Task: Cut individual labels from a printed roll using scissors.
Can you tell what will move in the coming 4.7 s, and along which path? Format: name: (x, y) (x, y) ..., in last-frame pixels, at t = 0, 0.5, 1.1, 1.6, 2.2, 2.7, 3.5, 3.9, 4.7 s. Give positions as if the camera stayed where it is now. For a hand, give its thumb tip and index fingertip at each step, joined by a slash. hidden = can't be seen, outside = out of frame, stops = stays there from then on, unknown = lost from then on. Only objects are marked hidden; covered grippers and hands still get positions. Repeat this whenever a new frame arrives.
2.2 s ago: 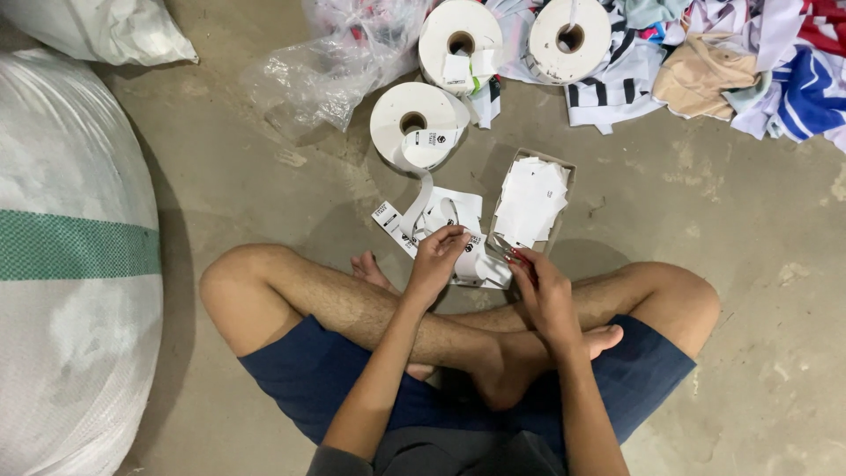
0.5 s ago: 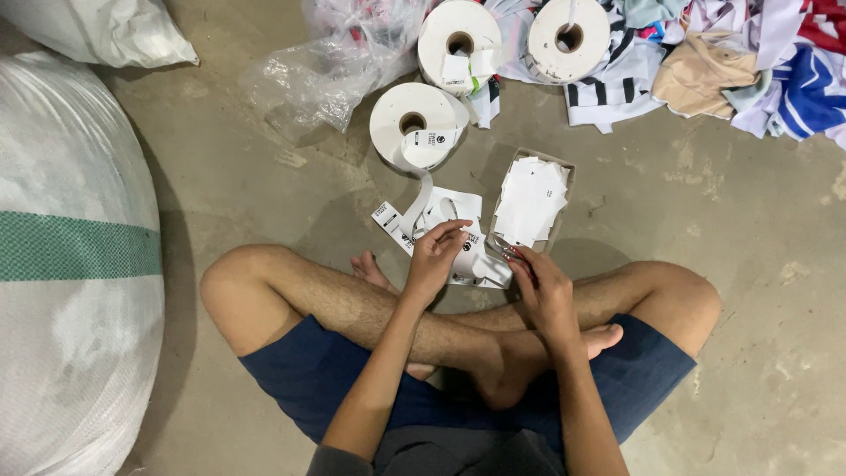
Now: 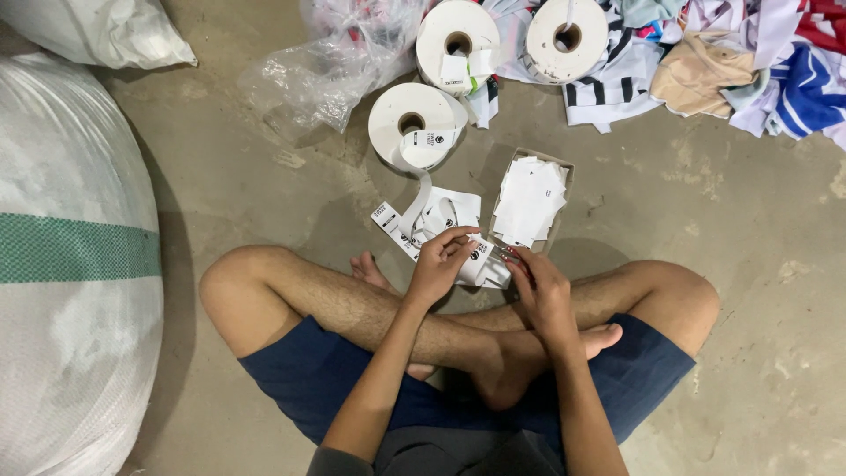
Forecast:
red-handled thread snips: (510, 254) (510, 255) (510, 256) (509, 257) (507, 257) (507, 259) (533, 259) (562, 244) (571, 195)
long printed label strip: (473, 257) (473, 258) (474, 258) (477, 261) (478, 262) (480, 264) (486, 269) (485, 264) (477, 256)
cut white label: hidden hidden hidden hidden hidden hidden hidden (513, 259) (524, 213)
left hand: (475, 244)/(477, 228) (476, 244)/(472, 235) (475, 244)/(472, 236) (480, 248)/(477, 241) (482, 249)/(480, 244) (484, 253)/(483, 246) (488, 256)/(489, 247) (481, 254)/(486, 245) (467, 241)/(466, 239)
right hand: (508, 264)/(512, 246) (508, 265)/(512, 248) (507, 265)/(511, 247) (504, 265)/(507, 246) (503, 267)/(505, 248) (503, 267)/(504, 249) (507, 260)/(509, 260) (538, 243)/(534, 246) (564, 190)/(561, 198)

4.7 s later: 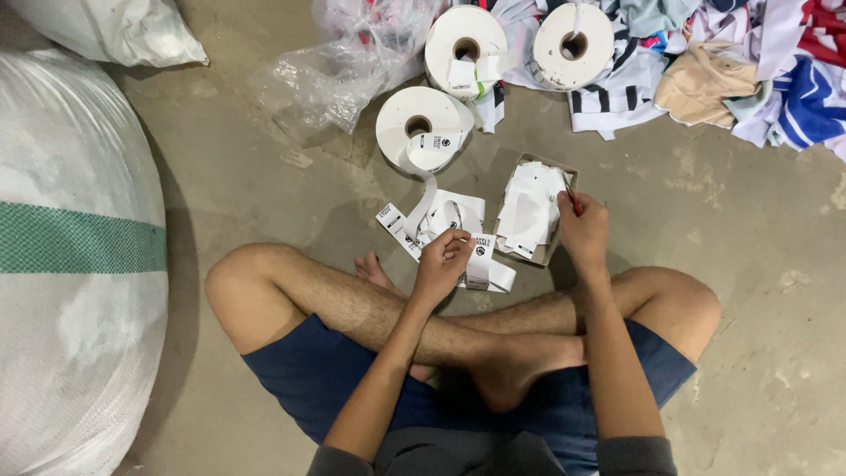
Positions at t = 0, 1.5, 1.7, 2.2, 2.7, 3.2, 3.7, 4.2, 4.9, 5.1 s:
red-handled thread snips: (574, 200) (547, 245) (542, 245) (528, 246) (526, 237) (521, 227) stops
long printed label strip: (480, 258) (502, 258) (500, 258) (490, 249) (482, 246) (489, 248) stops
left hand: (470, 243)/(470, 241) (494, 263)/(500, 237) (496, 269)/(497, 235) (491, 257)/(489, 236) (485, 252)/(481, 233) (492, 257)/(491, 242) (487, 251)/(489, 244) (485, 249)/(487, 244) (493, 256)/(490, 252) (496, 261)/(493, 254)
right hand: (567, 195)/(564, 203) (519, 246)/(518, 254) (514, 246)/(513, 254) (500, 254)/(501, 255) (523, 254)/(539, 236) (497, 254)/(498, 246) (497, 253)/(497, 247) (498, 254)/(497, 249) (504, 252)/(504, 252) (508, 250)/(510, 251)

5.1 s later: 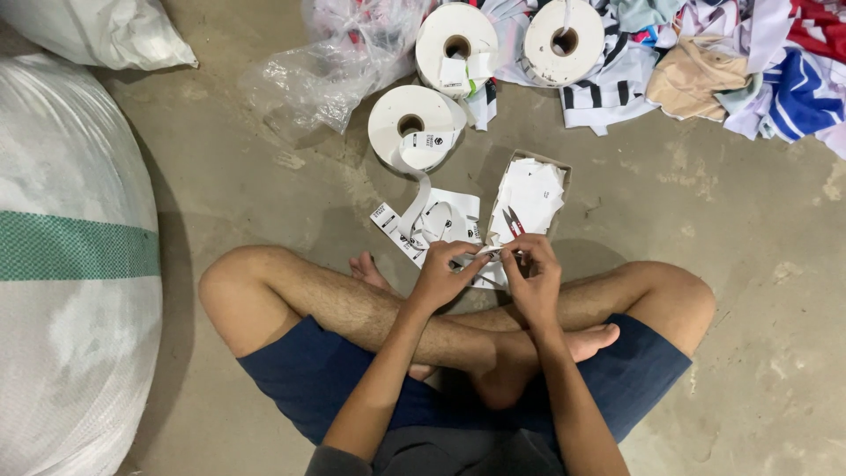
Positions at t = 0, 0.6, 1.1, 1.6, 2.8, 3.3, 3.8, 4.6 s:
long printed label strip: (485, 251) (484, 253) (479, 254) (480, 257) (476, 250) (471, 246) (473, 249) (460, 242)
left hand: (491, 258)/(488, 252) (485, 250)/(490, 245) (478, 245)/(483, 242) (481, 250)/(490, 249) (474, 241)/(478, 238) (470, 238)/(472, 237) (476, 240)/(476, 241) (455, 226)/(466, 228)
right hand: (503, 248)/(505, 248) (494, 252)/(495, 249) (490, 254)/(493, 249) (486, 255)/(489, 255) (499, 251)/(499, 251) (490, 240)/(495, 233) (489, 242)/(491, 241) (515, 237)/(521, 233)

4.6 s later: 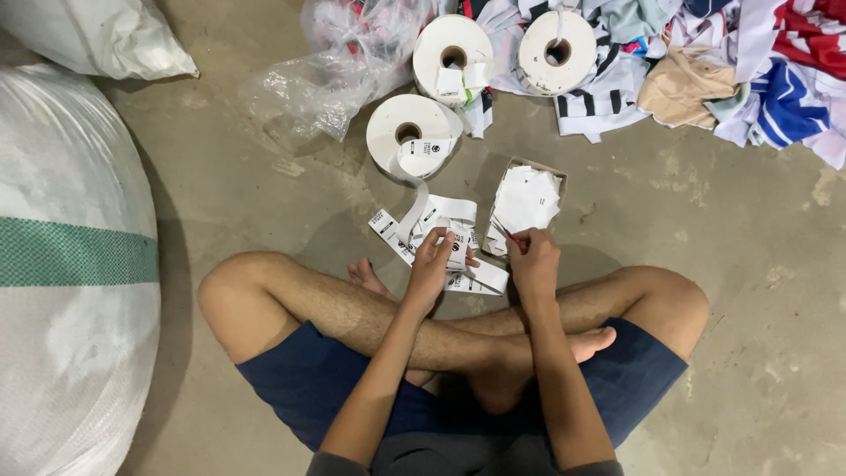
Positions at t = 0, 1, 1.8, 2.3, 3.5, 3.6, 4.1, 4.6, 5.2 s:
red-handled thread snips: (510, 237) (499, 259) (500, 261) (499, 258) (501, 259) (501, 259) (501, 261) (500, 261) (518, 252)
long printed label strip: (457, 249) (454, 249) (455, 250) (461, 252) (466, 255) (466, 255) (468, 257) stops
left hand: (453, 233)/(463, 234) (450, 236)/(458, 241) (452, 236)/(461, 243) (473, 249)/(470, 251) (477, 251)/(471, 260) (477, 251)/(472, 259) (480, 256)/(475, 260) (484, 259)/(478, 264) (487, 260)/(483, 264)
right hand: (512, 243)/(517, 239) (491, 267)/(492, 243) (490, 267)/(490, 244) (490, 266)/(491, 244) (490, 269)/(501, 260) (490, 268)/(501, 259) (488, 268)/(499, 260) (488, 269)/(500, 258) (513, 256)/(520, 244)

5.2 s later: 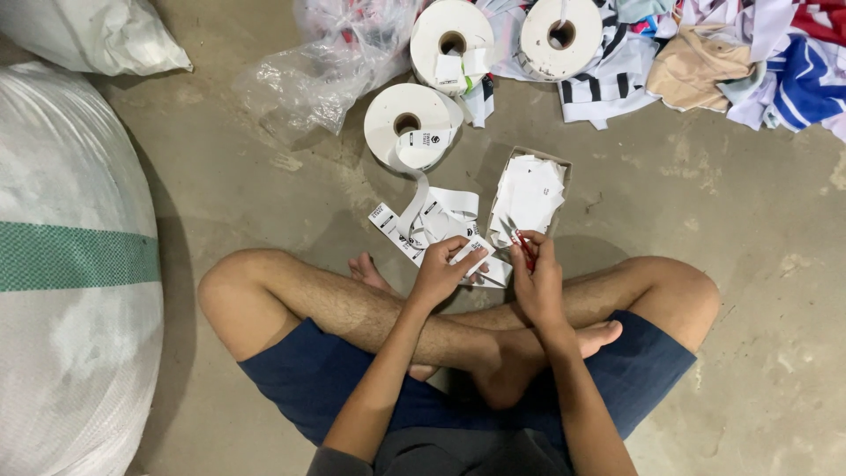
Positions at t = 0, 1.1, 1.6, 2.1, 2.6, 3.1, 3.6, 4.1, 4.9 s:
red-handled thread snips: (521, 243) (543, 237) (526, 224) (532, 222) (549, 212) (527, 211) stops
long printed label strip: (473, 254) (473, 258) (456, 246) (455, 245) (451, 244) (463, 248) (493, 252) (495, 247) (485, 246)
cut white label: hidden (505, 253) (522, 206) (526, 194) stops
left hand: (489, 253)/(485, 256) (488, 256)/(491, 256) (457, 229)/(473, 242) (464, 230)/(474, 242) (455, 235)/(467, 227) (461, 234)/(470, 248) (495, 262)/(496, 267) (489, 263)/(487, 256) (476, 247)/(478, 233)
right hand: (516, 248)/(523, 235) (519, 235)/(517, 243) (520, 233)/(524, 224) (519, 227)/(542, 228) (541, 217)/(549, 220) (526, 219)/(534, 212) (518, 229)/(518, 232) (507, 233)/(522, 216) (485, 248)/(490, 231)

